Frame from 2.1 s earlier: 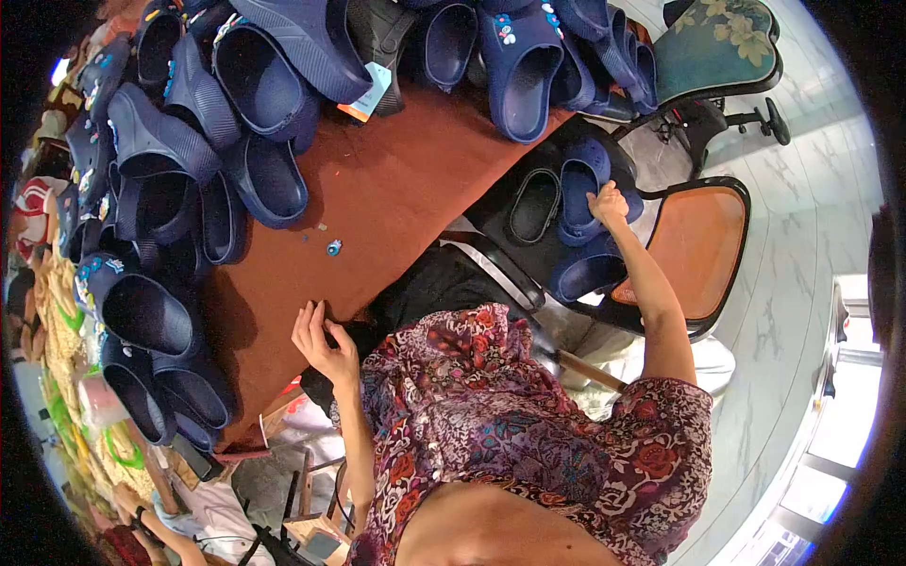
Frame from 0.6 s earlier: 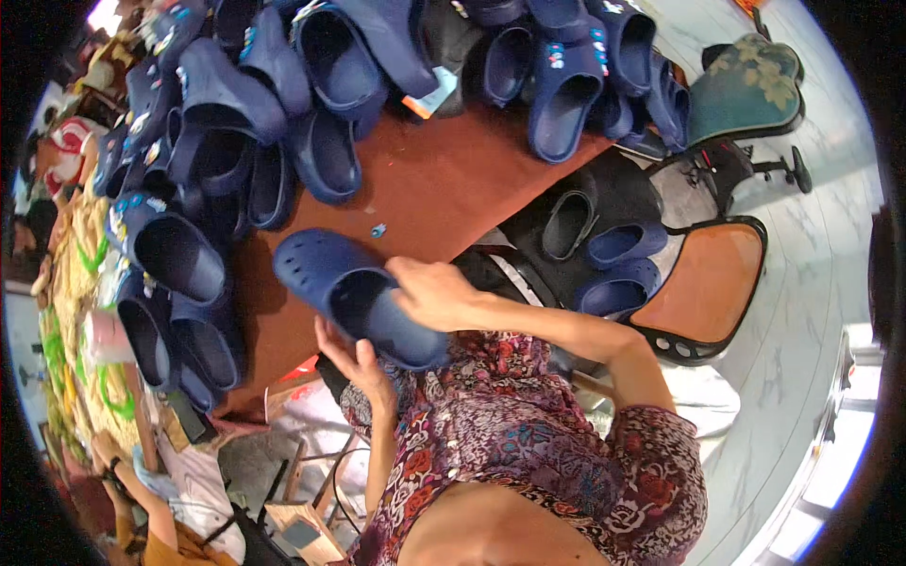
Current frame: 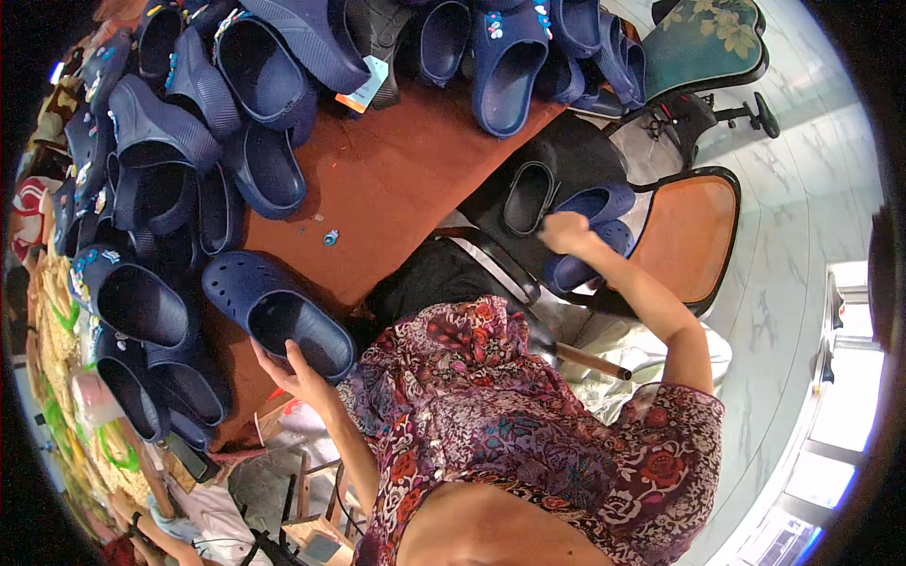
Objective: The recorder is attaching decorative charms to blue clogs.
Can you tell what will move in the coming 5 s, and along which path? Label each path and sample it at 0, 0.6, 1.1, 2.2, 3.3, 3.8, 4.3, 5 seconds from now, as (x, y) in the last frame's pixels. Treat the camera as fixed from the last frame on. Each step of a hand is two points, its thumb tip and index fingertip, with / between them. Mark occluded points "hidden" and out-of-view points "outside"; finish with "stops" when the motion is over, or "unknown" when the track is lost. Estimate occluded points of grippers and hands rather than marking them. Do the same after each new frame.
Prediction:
plain navy clog: (276, 314) (275, 316) (274, 317) (277, 308) (271, 308) (256, 326) stops
navy clog: (576, 21) (576, 21) (576, 21) (576, 21) (613, 16) (488, 114) (336, 293) (359, 296)
white cartoon dog charm: hidden hidden hidden hidden outside (497, 98) (330, 296) (359, 280)
small white and blue charm: hidden hidden hidden hidden hidden (513, 31) (332, 212) (395, 210)
white dog charm with blue hat: hidden hidden hidden hidden outside (464, 23) (275, 251) (343, 220)
right hand: (540, 239)/(553, 233) (576, 221)/(596, 236) (573, 210)/(597, 222) (577, 71)/(597, 73) (624, 64)/(623, 83) (567, 213)/(556, 207) (470, 323)/(464, 293) (398, 224)/(405, 200)

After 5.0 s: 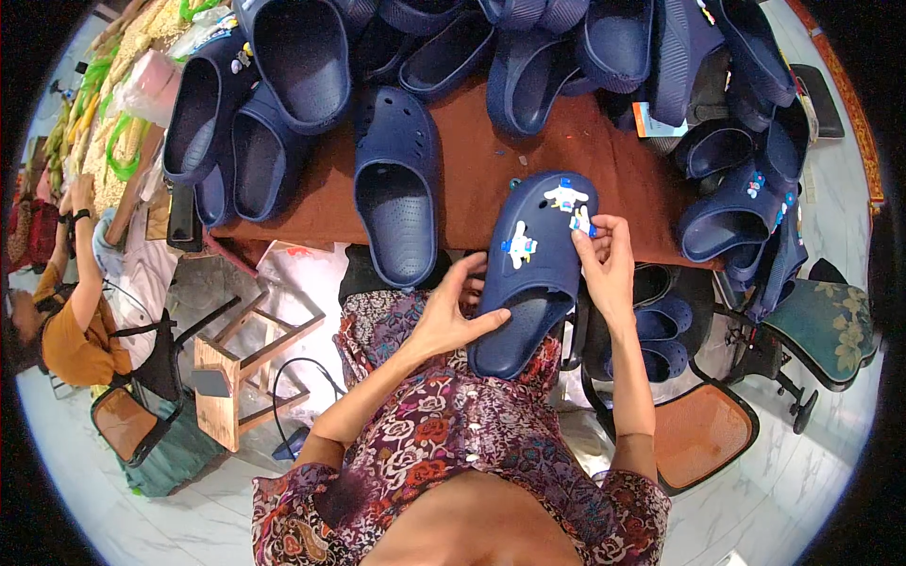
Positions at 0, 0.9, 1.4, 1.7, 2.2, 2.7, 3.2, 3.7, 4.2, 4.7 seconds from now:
white cartoon dog charm: (518, 245) (521, 243) (520, 243) (523, 247) (529, 236) (522, 232) (506, 220) (501, 163) (493, 168) (493, 168)
left hand: (501, 314)/(483, 255) (526, 264)/(527, 237) (519, 260)/(520, 241) (526, 263)/(528, 237) (519, 257)/(528, 240) (509, 242)/(517, 233) (487, 211)/(495, 207) (508, 191)/(504, 160) (539, 302)/(552, 257) (518, 292)/(550, 258)
right hand: (575, 234)/(593, 223) (558, 205)/(580, 190) (543, 264)/(554, 234) (547, 294)/(545, 258) (560, 285)/(551, 255) (555, 286)/(548, 255) (558, 286)/(550, 256) (549, 292)/(551, 260) (578, 241)/(597, 225) (573, 226)/(599, 223)

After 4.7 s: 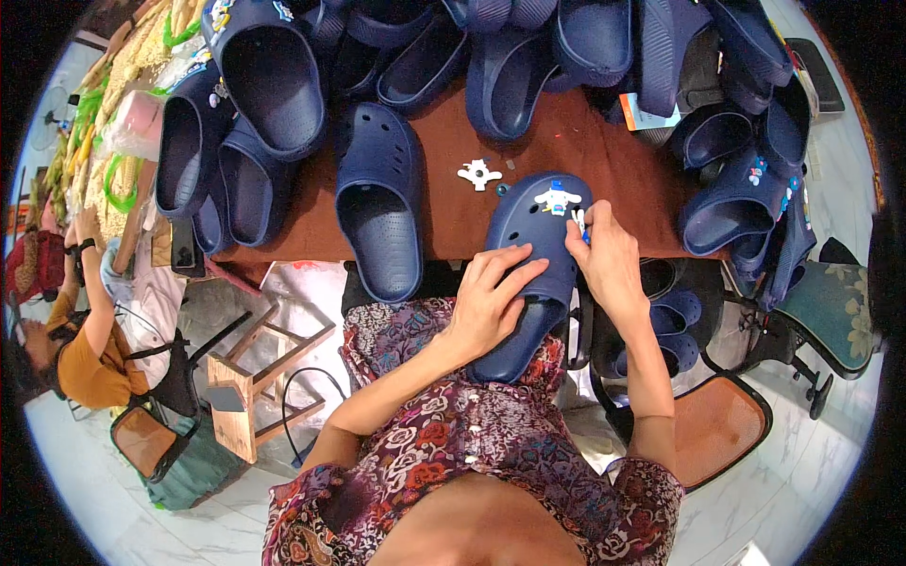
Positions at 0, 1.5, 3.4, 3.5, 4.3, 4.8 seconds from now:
navy clog: (531, 272) (521, 278) (525, 276) (526, 278) (567, 241) (607, 281)
small white and blue charm: (579, 222) (506, 170) (493, 184) stops
white dog charm with blue hat: (556, 198) hidden (483, 169) (484, 170) (494, 171) (494, 171)
left hand: (513, 297)/(541, 262) (514, 299)/(539, 269) (505, 305)/(526, 274) (502, 304)/(520, 272) (545, 245)/(561, 224) (588, 278)/(605, 257)
right hand: (564, 227)/(592, 221) (522, 173)/(515, 160) (504, 169)/(506, 155) (506, 168)/(508, 155) (590, 285)/(620, 248) (637, 283)/(646, 263)

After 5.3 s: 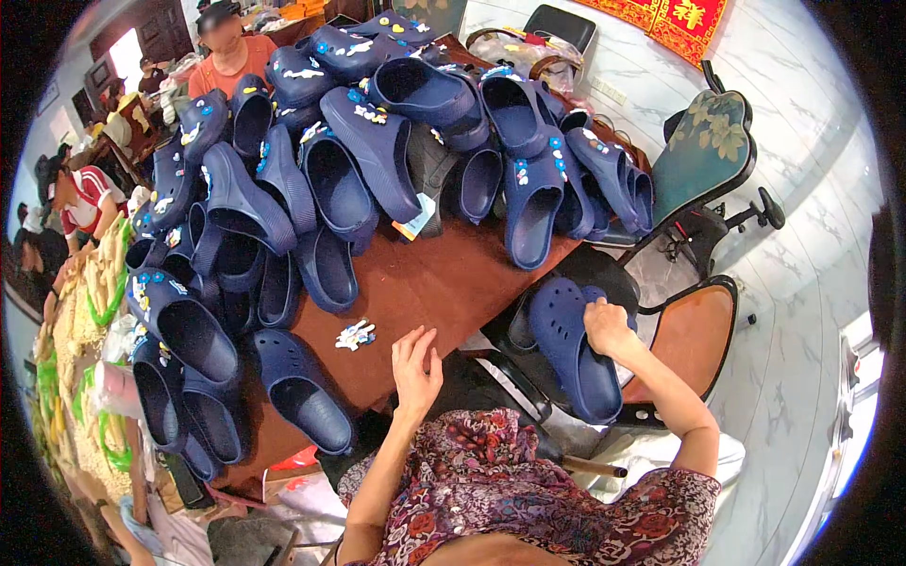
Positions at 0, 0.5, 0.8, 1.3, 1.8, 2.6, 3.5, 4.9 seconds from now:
navy clog: (573, 347) (591, 322) stops
navy clog with colorful charms: (606, 173) (606, 173) (606, 173) (606, 173) (603, 169) (616, 169) (453, 309) (421, 313)
blue and white lettering charm: hidden hidden hidden hidden hidden hidden (454, 269) (388, 281)
small round pink and blue charm: hidden hidden hidden hidden hidden hidden (471, 310) (376, 329)
right hand: (595, 327)/(594, 314) (611, 328)/(618, 323) (604, 333)/(614, 320) (588, 229)/(596, 221) (608, 215)/(628, 202) (603, 223)/(624, 222) (513, 365)/(523, 346) (645, 241)/(648, 248)

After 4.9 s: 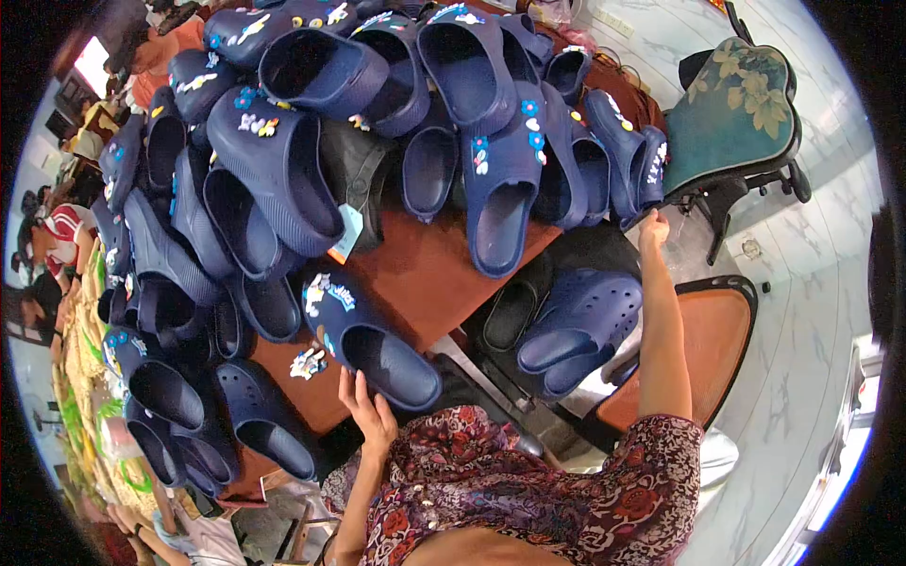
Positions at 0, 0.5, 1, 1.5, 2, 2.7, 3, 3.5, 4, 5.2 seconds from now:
navy clog with colorful charms: (368, 340) (366, 344) (364, 341) (350, 364) (342, 377) (326, 374) (317, 369) (340, 361) (335, 377) (317, 427)
navy clog with white charms: (650, 170) (655, 174) (685, 190) (615, 227) (478, 353) (418, 311) (413, 305) stops
blue and white lettering charm: (338, 293) (339, 306) (348, 288) (349, 300) (351, 311) (351, 316) (348, 317) (357, 307) (358, 335) (340, 390)
small round pink and blue charm: (330, 348) (333, 344) (336, 340) (334, 344) (333, 349) (336, 358) (337, 359) (351, 352) (346, 374) hidden
left hand: (377, 393)/(359, 370) (383, 399)/(361, 376) (393, 375)/(362, 352) (377, 383)/(353, 351) (373, 392)/(353, 361) (377, 408)/(364, 385) (393, 423)/(384, 398) (397, 376)/(392, 346) (367, 373)/(389, 356) (347, 414)/(353, 387)
right hand: (657, 209)/(661, 215) (653, 195)/(656, 197) (685, 185)/(695, 193) (652, 231)/(659, 227) (532, 339)/(540, 325) (453, 317)/(465, 296) (476, 327)/(488, 308) (363, 320)/(374, 296) (367, 353)/(372, 327) (347, 386)/(341, 379)

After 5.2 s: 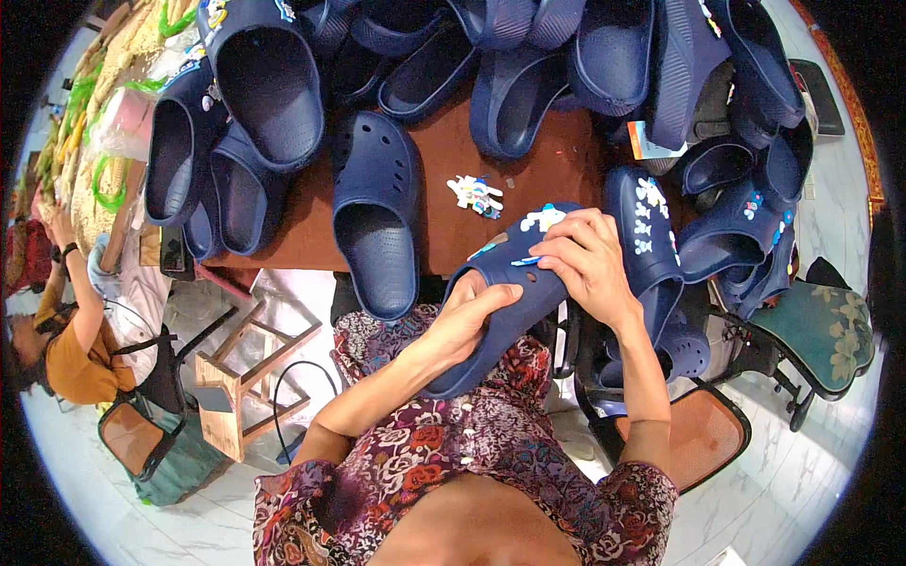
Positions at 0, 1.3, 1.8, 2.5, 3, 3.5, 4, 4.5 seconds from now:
navy clog with colorful charms: (510, 294) (498, 292) (480, 298) (480, 298) (487, 296) (487, 297) (494, 294) (499, 287)
blue and white lettering charm: (528, 262) (504, 183) (496, 183) stops
small round pink and blue charm: hidden (471, 281) (487, 273) (490, 268) (483, 273) (491, 273) (495, 251) (507, 184)
left hand: (520, 293)/(526, 264) (477, 294)/(499, 299) (498, 291)/(511, 305) (493, 287)/(493, 301) (489, 294)/(488, 297) (494, 295)/(486, 296) (500, 288)/(498, 289) (502, 285)/(501, 285)
right hand: (540, 263)/(541, 252) (531, 177)/(520, 173) (519, 277)/(508, 250) (499, 283)/(488, 263) (489, 280)/(488, 267) (497, 284)/(489, 267) (494, 244)/(493, 240) (515, 183)/(515, 173)

